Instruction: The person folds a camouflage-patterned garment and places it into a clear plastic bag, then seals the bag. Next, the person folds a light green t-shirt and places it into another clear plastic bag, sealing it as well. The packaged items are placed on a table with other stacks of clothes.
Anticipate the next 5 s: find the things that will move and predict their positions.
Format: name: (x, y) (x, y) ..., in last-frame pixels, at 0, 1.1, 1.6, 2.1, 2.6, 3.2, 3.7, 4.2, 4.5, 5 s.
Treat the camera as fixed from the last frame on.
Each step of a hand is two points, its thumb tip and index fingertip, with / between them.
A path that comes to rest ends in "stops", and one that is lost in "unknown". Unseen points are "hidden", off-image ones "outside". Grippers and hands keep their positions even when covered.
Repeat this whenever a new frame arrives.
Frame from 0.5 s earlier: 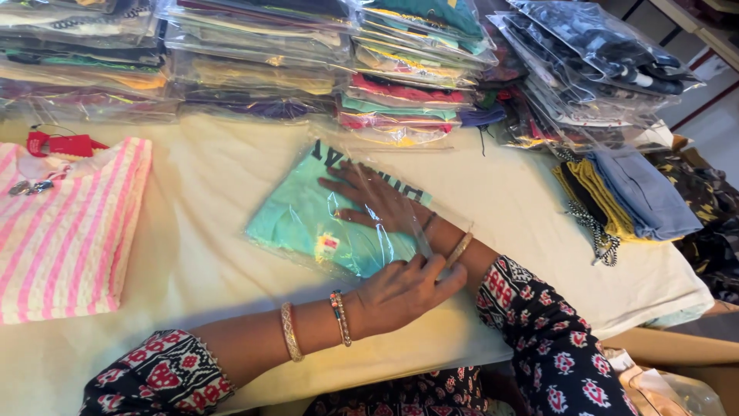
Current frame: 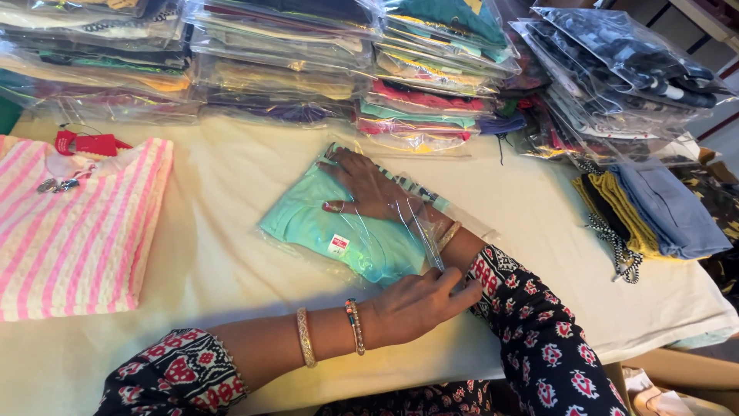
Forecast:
light green HOORAY t-shirt: (344, 218) (375, 213) (380, 214) (382, 212) (411, 231) (407, 227) (418, 220) (421, 216) (426, 216) (424, 203)
clear plastic bag: (365, 222) (389, 221) (392, 222) (398, 224) (425, 250) (418, 250) (426, 244) (425, 238) (433, 239) (431, 227)
left hand: (444, 305)/(474, 287) (439, 351)/(451, 340) (441, 353)/(457, 343) (447, 349)/(459, 341) (425, 370)/(421, 359) (421, 255)/(421, 208) (417, 245)/(415, 198) (365, 190)/(352, 153) (395, 217)/(393, 174) (420, 283)/(441, 233)
right hand: (326, 208)/(323, 163) (471, 244)/(456, 213) (476, 216)/(492, 225) (486, 206)/(486, 194) (517, 219)/(514, 232) (448, 159)/(447, 151) (438, 138)/(442, 129) (456, 132)/(454, 126) (471, 182)/(467, 161) (490, 257)/(484, 228)

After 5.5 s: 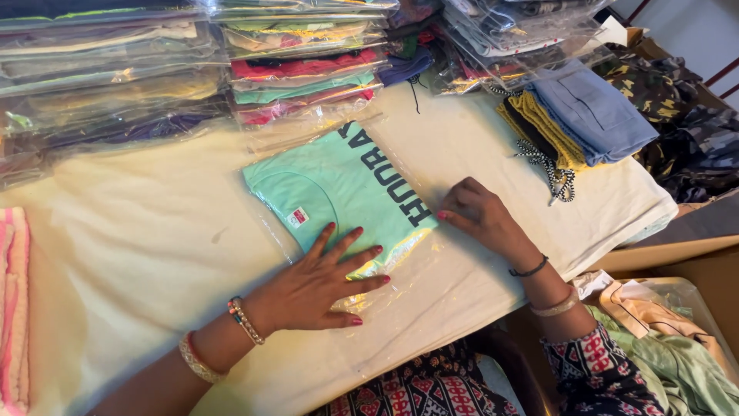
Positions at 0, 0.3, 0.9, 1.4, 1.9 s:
light green HOORAY t-shirt: (342, 201) (350, 201) (359, 221) (365, 225) (369, 229)
clear plastic bag: (352, 222) (362, 222) (368, 237) stops
left hand: (362, 324)/(388, 280) (348, 350)/(376, 290) (338, 319)/(307, 293) (342, 309)/(291, 278) (331, 315)/(319, 286)
right hand: (442, 219)/(445, 211) (452, 227)/(445, 210) (448, 229)/(456, 205) (451, 240)/(448, 221) (462, 243)/(451, 229)

